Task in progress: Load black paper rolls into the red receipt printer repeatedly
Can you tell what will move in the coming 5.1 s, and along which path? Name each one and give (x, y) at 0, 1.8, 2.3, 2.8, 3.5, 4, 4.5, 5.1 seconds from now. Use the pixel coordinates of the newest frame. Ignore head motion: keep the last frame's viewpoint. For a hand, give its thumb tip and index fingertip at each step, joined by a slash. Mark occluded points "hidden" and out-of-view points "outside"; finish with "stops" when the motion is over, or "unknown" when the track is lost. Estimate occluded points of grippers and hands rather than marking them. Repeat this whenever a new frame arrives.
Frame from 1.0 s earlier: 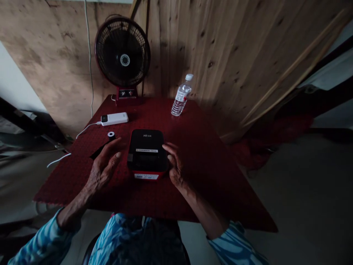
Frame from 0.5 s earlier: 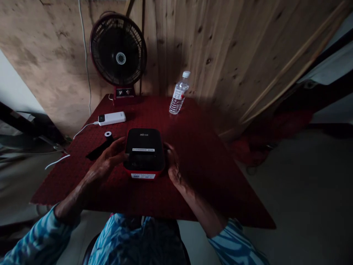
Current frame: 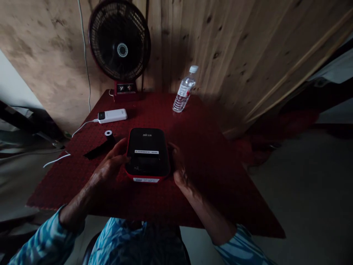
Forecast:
black paper roll: (109, 138) (109, 138) (109, 138) (109, 138) (109, 138) (109, 138) (127, 142) hidden
black paper roll: hidden (144, 147) hidden hidden (206, 147) (198, 147) stops
left hand: (130, 158)/(132, 137) (131, 138)/(138, 137) (136, 144)/(149, 140) unknown

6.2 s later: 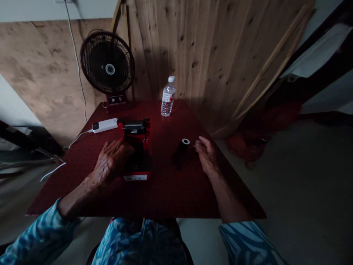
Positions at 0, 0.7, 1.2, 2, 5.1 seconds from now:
left hand: (130, 150)/(132, 153) (128, 154)/(134, 156) (130, 177)/(140, 175) (118, 171)/(126, 163) (121, 157)/(122, 143)
right hand: (195, 142)/(197, 137) (195, 142)/(196, 136) (160, 125)/(158, 118) (155, 151)/(147, 151) (158, 156)/(153, 145)

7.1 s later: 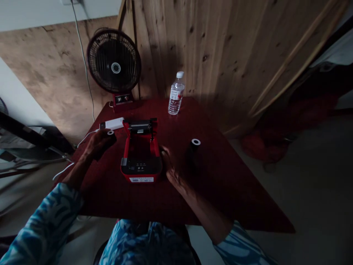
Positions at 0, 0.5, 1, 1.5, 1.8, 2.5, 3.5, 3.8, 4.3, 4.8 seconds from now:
black paper roll: (195, 146) (194, 147) (194, 147) (164, 160) (135, 155) hidden (140, 148) stops
left hand: (113, 138)/(111, 133) (101, 136)/(99, 130) (99, 135)/(95, 125) (141, 157)/(149, 152) (129, 161)/(131, 152) (134, 149)/(139, 148) (138, 176)/(138, 166) (134, 171)/(137, 172) (130, 172)/(138, 174) (132, 184)/(143, 183)
right hand: (163, 153)/(158, 145) (198, 143)/(194, 130) (194, 148)/(190, 137) (175, 161)/(168, 151) (159, 163)/(153, 144) (178, 152)/(172, 148) (176, 154)/(169, 150) (176, 154)/(169, 151) (177, 154)/(171, 151) (169, 134)/(164, 129)

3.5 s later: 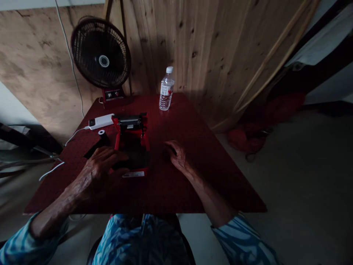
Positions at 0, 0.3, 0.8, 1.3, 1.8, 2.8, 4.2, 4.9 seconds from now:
left hand: (129, 171)/(129, 161) (125, 166)/(127, 167) (120, 167)/(128, 168) (122, 179)/(134, 177) (118, 180)/(130, 176) (117, 157)/(119, 135) stops
right hand: (167, 148)/(160, 145) (167, 148)/(160, 146) (168, 148)/(162, 146) (159, 129)/(155, 124) (150, 143)/(143, 145) (155, 148)/(151, 137) unknown

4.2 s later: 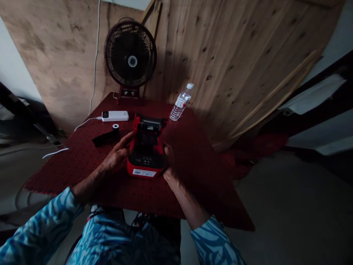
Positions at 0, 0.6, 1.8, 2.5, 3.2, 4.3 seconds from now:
black paper roll: (116, 131) (116, 131) (116, 131) (116, 131) (112, 121) hidden
black paper roll: (148, 140) hidden (181, 137) (182, 147) stops
left hand: (132, 152)/(134, 132) (133, 152)/(135, 133) (132, 152)/(135, 134) (111, 125)/(109, 124) (117, 124)/(115, 122) unknown

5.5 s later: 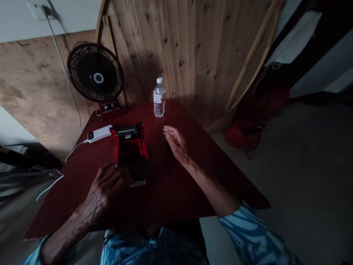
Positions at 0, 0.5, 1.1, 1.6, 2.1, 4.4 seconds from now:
left hand: (124, 182)/(132, 182) (123, 185)/(133, 183) (113, 172)/(121, 161) (115, 165)/(114, 149) (116, 167)/(116, 147) unknown
right hand: (166, 132)/(163, 126) (147, 142)/(138, 146) (151, 161)/(140, 156) (153, 159)/(147, 147) (153, 156)/(148, 146) (153, 154)/(148, 143)

